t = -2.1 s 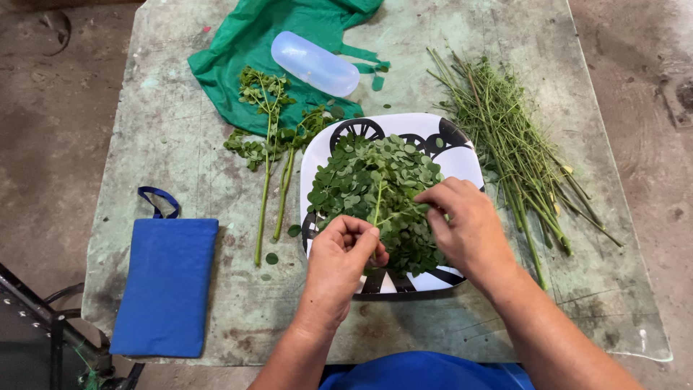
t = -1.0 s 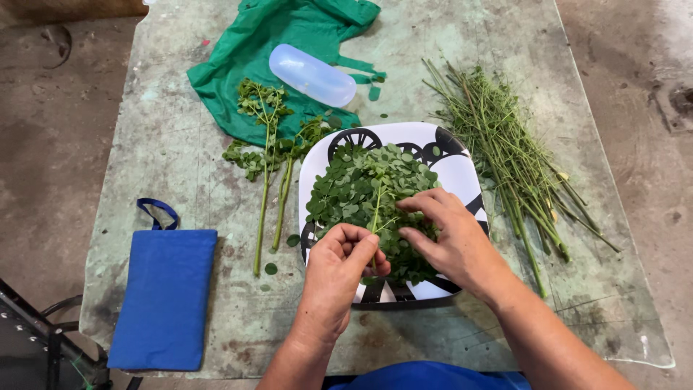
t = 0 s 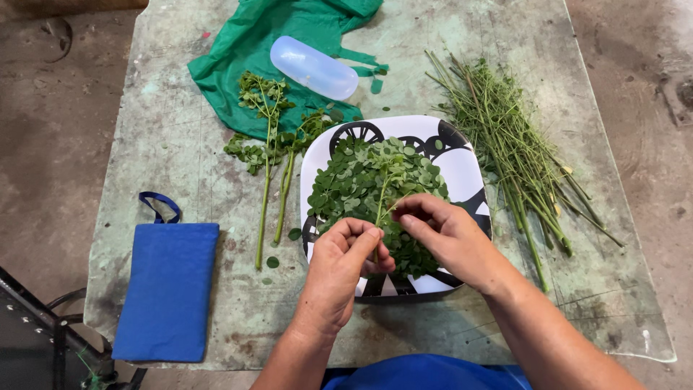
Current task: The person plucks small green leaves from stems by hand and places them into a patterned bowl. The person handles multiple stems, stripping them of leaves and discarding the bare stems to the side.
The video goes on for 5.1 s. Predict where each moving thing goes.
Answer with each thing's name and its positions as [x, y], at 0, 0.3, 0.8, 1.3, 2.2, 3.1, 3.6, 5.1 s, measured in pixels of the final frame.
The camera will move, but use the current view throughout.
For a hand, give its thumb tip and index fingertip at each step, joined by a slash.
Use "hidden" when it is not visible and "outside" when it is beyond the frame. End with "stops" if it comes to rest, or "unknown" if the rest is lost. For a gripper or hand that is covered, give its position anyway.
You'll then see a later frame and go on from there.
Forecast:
left hand: [374, 230]/[378, 235] [380, 233]/[384, 240] [377, 232]/[381, 238] [388, 241]/[390, 246] [391, 245]/[389, 254] [387, 242]/[385, 250] [389, 245]/[386, 253] [372, 234]/[377, 237]
right hand: [403, 220]/[393, 209] [395, 225]/[395, 224] [412, 214]/[409, 210] [403, 222]/[389, 201] [398, 228]/[397, 220] [404, 226]/[392, 208] [398, 221]/[403, 216] [394, 228]/[396, 218]

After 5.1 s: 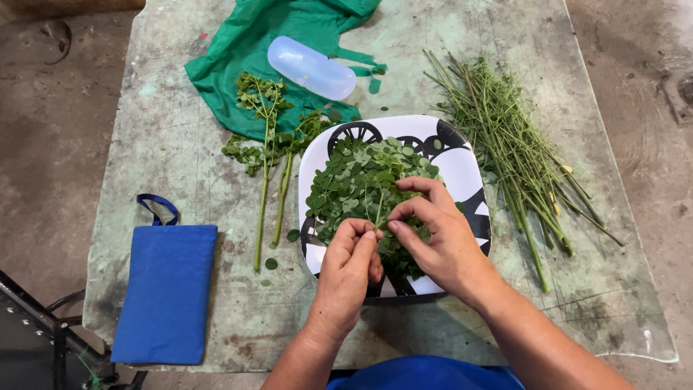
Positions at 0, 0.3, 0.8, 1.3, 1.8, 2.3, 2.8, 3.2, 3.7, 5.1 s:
thin green leafy sprig: [380, 203] [378, 201] [374, 200] [380, 201] [382, 202] [376, 197] [378, 195] [369, 189] [372, 193] [417, 200]
left hand: [371, 234]/[376, 236] [371, 228]/[376, 234] [368, 225]/[370, 228] [373, 226]/[373, 230] [374, 229]/[375, 231] [365, 223]/[366, 227] [370, 222]/[370, 226] [358, 217]/[359, 223] [364, 218]/[362, 226] [390, 244]/[394, 244]
right hand: [394, 227]/[395, 217] [391, 236]/[391, 226] [396, 233]/[389, 217] [397, 230]/[397, 223] [391, 241]/[393, 224] [404, 244]/[405, 227] [393, 236]/[385, 219] [407, 223]/[402, 217] [394, 232]/[393, 223] [419, 203]/[412, 195]

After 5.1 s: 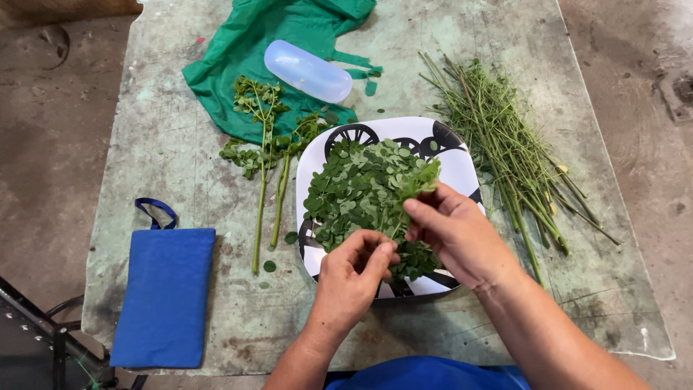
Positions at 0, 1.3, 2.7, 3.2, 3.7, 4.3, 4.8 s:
thin green leafy sprig: [412, 204] [385, 202] stops
left hand: [386, 247]/[390, 247] [365, 229]/[366, 234] [376, 232]/[376, 235] [377, 231]/[377, 235] stops
right hand: [413, 206]/[407, 198] [420, 210]/[413, 205] [400, 220]/[398, 224] [389, 236]/[387, 226] [391, 246]/[388, 224] [394, 233]/[396, 228] [393, 228]/[388, 218]

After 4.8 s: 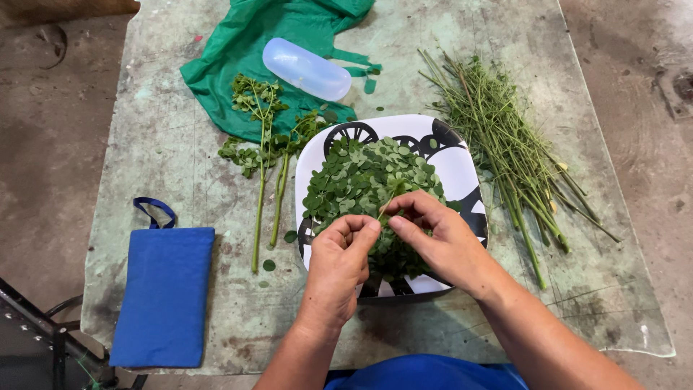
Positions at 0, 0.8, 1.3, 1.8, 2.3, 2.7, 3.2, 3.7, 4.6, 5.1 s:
right hand: [394, 224]/[388, 214] [391, 229]/[388, 227] [404, 216]/[399, 217] [391, 230]/[391, 221] [404, 213]/[400, 210] [396, 228]/[390, 219] [409, 215]/[408, 205] [388, 233]/[391, 228] [393, 238]/[388, 235] [407, 226]/[405, 221]

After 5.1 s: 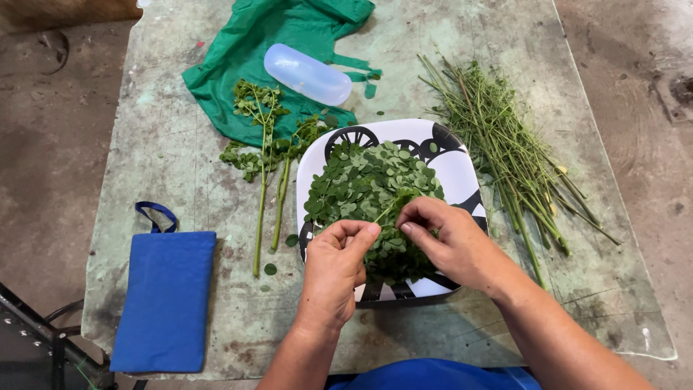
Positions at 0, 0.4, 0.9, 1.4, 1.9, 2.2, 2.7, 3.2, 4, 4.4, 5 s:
thin green leafy sprig: [392, 205] [387, 202] [391, 206] [382, 211] [394, 225] [392, 229] [394, 233] [388, 227] [377, 216] [380, 229] [387, 233]
left hand: [371, 227]/[371, 230] [366, 224]/[365, 228] [372, 228]/[371, 231] [353, 223]/[349, 229] [373, 240]/[369, 245] [379, 241]/[379, 237] [368, 243]/[367, 247] [358, 240]/[358, 244] [361, 228]/[362, 233] [371, 233]/[371, 241] [369, 239]/[369, 244]
right hand: [405, 229]/[403, 224] [404, 234]/[396, 221] [390, 241]/[393, 234] [415, 225]/[418, 219] [403, 228]/[396, 212] [396, 234]/[394, 228] [416, 227]/[412, 224] [419, 218]/[415, 213] [385, 240]/[389, 216] [383, 238]/[389, 227] [403, 237]/[404, 228]

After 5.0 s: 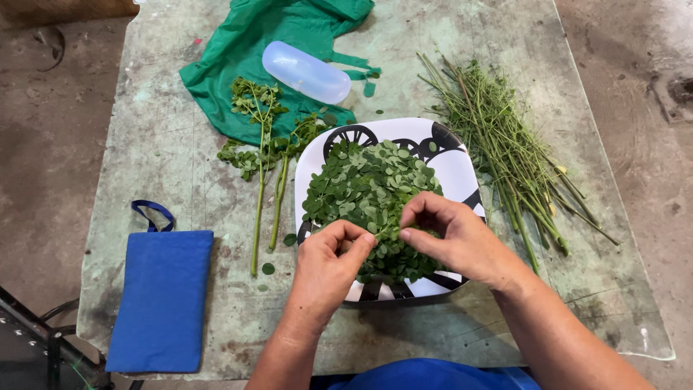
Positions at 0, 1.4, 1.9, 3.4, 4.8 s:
thin green leafy sprig: [388, 232] [385, 232] [333, 189] [322, 184] hidden
left hand: [369, 238]/[369, 244] [367, 239]/[364, 242] [336, 213]/[344, 212] [329, 192]/[343, 182] [316, 220]/[307, 219]
right hand: [403, 237]/[404, 228] [407, 237]/[405, 230] [410, 226]/[397, 209] [368, 230]/[374, 220] [461, 195]/[467, 177]

